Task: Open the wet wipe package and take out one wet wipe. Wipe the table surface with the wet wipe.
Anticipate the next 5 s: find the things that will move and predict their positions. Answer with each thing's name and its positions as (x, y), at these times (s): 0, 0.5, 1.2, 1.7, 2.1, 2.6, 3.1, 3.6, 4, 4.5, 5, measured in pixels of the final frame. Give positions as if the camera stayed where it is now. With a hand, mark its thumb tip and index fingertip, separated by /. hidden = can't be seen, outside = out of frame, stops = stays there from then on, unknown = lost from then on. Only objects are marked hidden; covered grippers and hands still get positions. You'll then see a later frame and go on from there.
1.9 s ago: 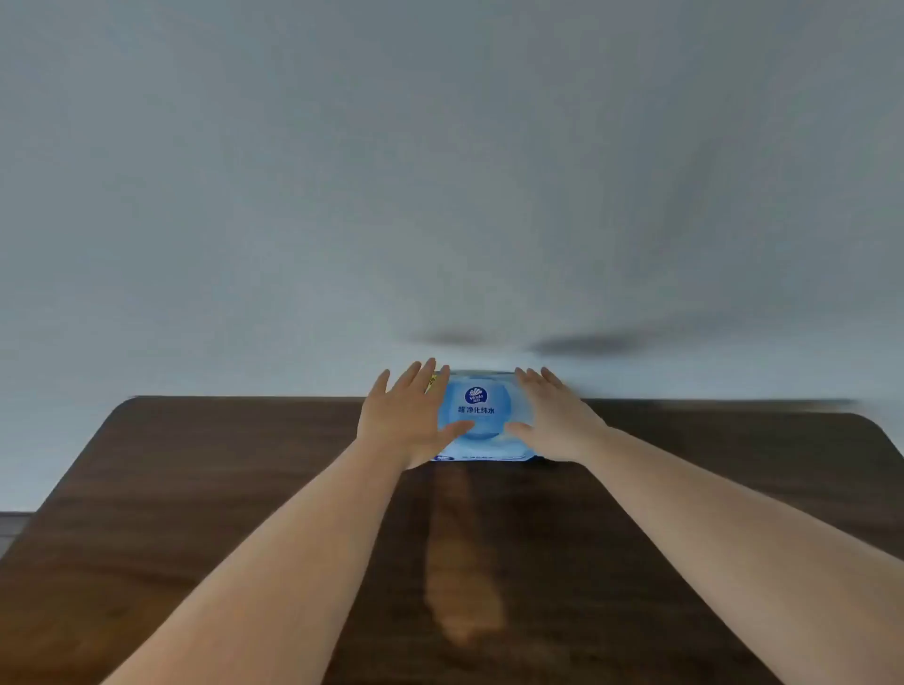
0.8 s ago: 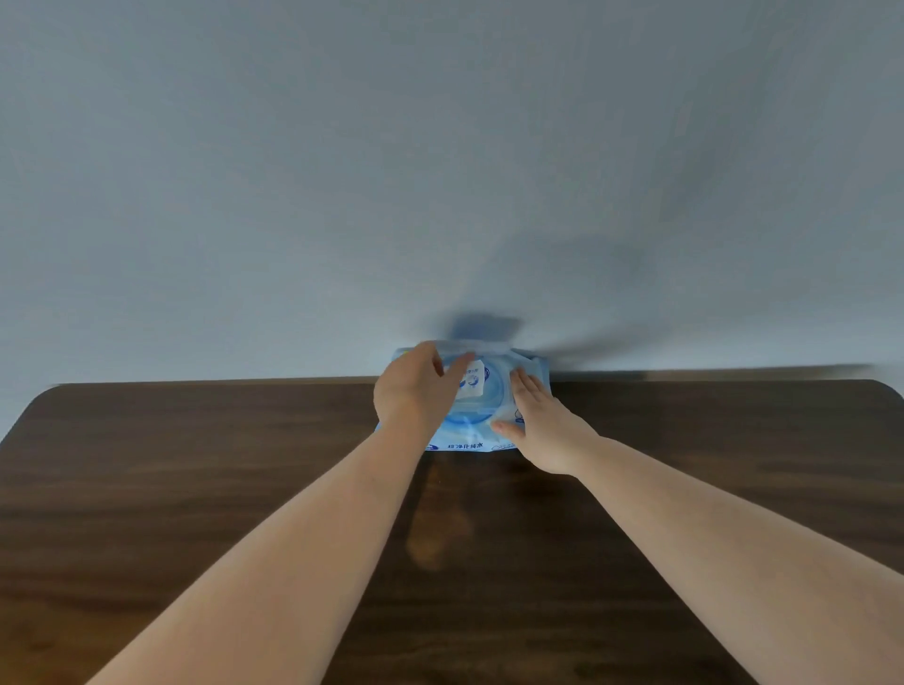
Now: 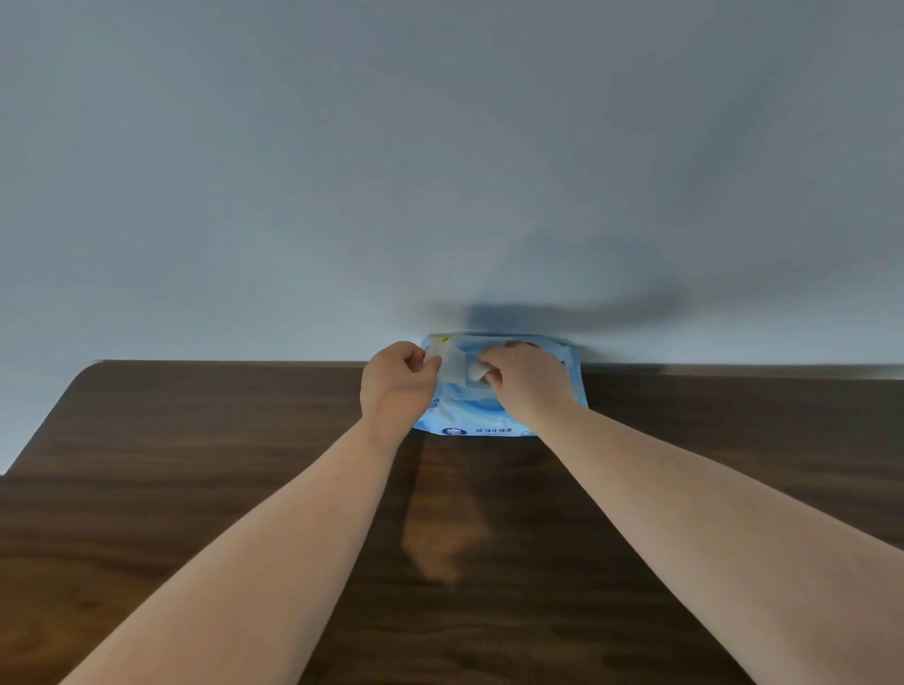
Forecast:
white wet wipe: (477, 371) (500, 345) (522, 382) (483, 425) (326, 395) (263, 520) (92, 522) (104, 510) (350, 497) (760, 531) outside
left hand: (433, 355)/(419, 374) (442, 347)/(431, 333) (501, 360)/(495, 362) (467, 380)/(464, 384) (253, 474)/(207, 439) (78, 667)/outside (66, 673)/outside (67, 672)/outside (150, 635)/(100, 583) (589, 555)/(554, 477) (732, 564)/(684, 480)
right hand: (488, 359)/(485, 360) (519, 324)/(523, 331) (536, 334)/(520, 336) (495, 393)/(489, 402) (353, 378)/(360, 398) (206, 549)/(216, 491) (22, 550)/(35, 507) (37, 534)/(58, 482) (304, 505)/(313, 457) (711, 513)/(717, 469) outside

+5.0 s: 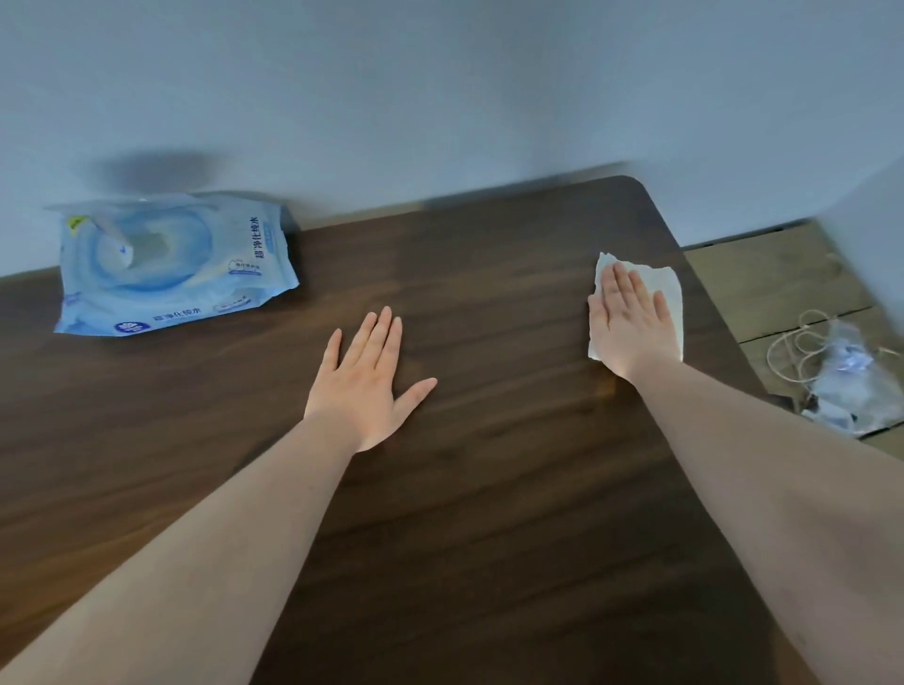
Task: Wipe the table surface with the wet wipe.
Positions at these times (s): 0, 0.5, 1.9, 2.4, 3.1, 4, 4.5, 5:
white wet wipe: (636, 311) (416, 345) outside (446, 349) (664, 371) outside outside outside
left hand: (431, 376)/(398, 313) (237, 444)/(190, 382) outside (173, 492)/(139, 427) (409, 420)/(370, 351) outside outside outside
right hand: (597, 297)/(611, 265) (365, 344)/(372, 298) outside (396, 345)/(410, 304) (620, 353)/(639, 320) outside outside outside

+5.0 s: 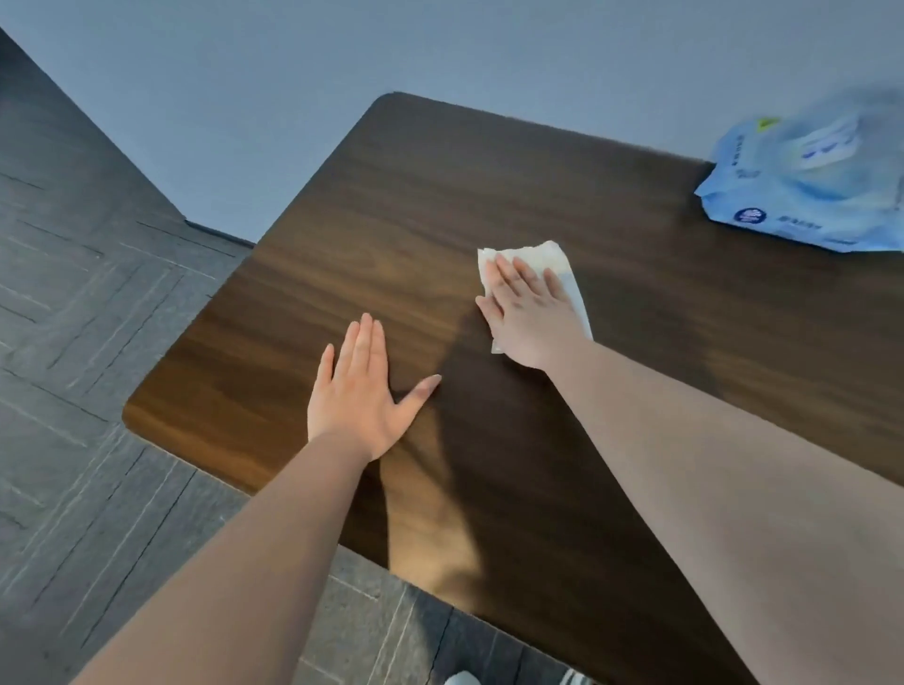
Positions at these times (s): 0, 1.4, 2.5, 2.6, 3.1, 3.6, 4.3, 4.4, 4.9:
white wet wipe: (533, 297) outside (360, 260) (354, 262) (449, 349) outside outside outside (856, 507)
left hand: (434, 374)/(376, 316) outside (386, 362)/(332, 310) (385, 364)/(333, 309) (438, 423)/(373, 342) (775, 552)/(708, 435) outside outside (652, 518)/(603, 423)
right hand: (486, 297)/(491, 258) outside (312, 267)/(312, 233) (305, 267)/(305, 234) (399, 352)/(403, 310) (872, 489)/(892, 438) outside outside (793, 474)/(809, 421)

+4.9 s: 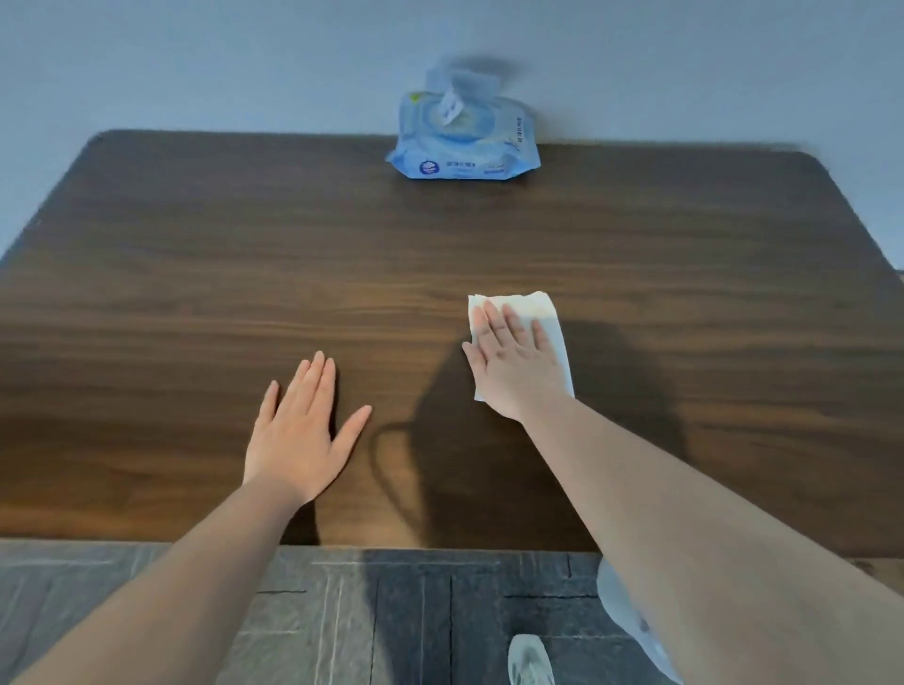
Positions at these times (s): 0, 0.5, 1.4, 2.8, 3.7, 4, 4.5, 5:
white wet wipe: (518, 347) (153, 343) (290, 341) (833, 434) (97, 425) (14, 419) (156, 443) (500, 429)
left hand: (363, 406)/(326, 353) (137, 431)/(86, 389) (152, 440)/(102, 403) (626, 416)/(595, 355) (8, 527)/outside outside (63, 512)/(3, 454) (426, 419)/(398, 353)
right hand: (471, 340)/(479, 300) (89, 360)/(94, 321) (239, 357)/(242, 316) (779, 412)/(794, 375) (20, 456)/(34, 402) outside (82, 472)/(92, 421) (448, 431)/(458, 376)

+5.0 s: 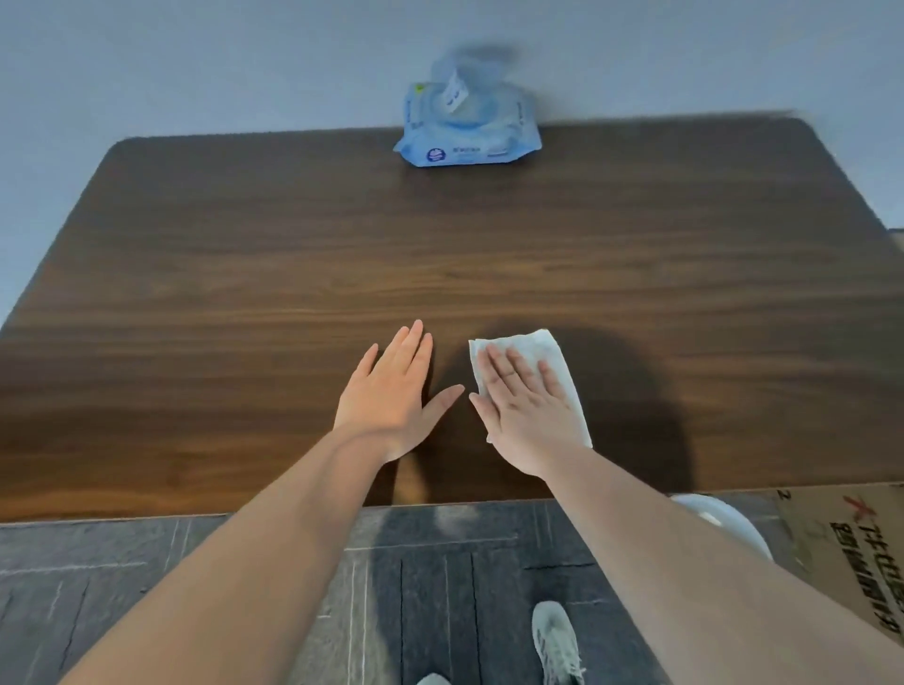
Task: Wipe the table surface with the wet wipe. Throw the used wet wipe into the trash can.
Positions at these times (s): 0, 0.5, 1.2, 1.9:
white wet wipe: (527, 388) (847, 423) outside outside
left hand: (460, 380)/(428, 324) (762, 383)/(736, 329) outside outside
right hand: (479, 392)/(484, 343) (791, 403)/(805, 362) outside outside

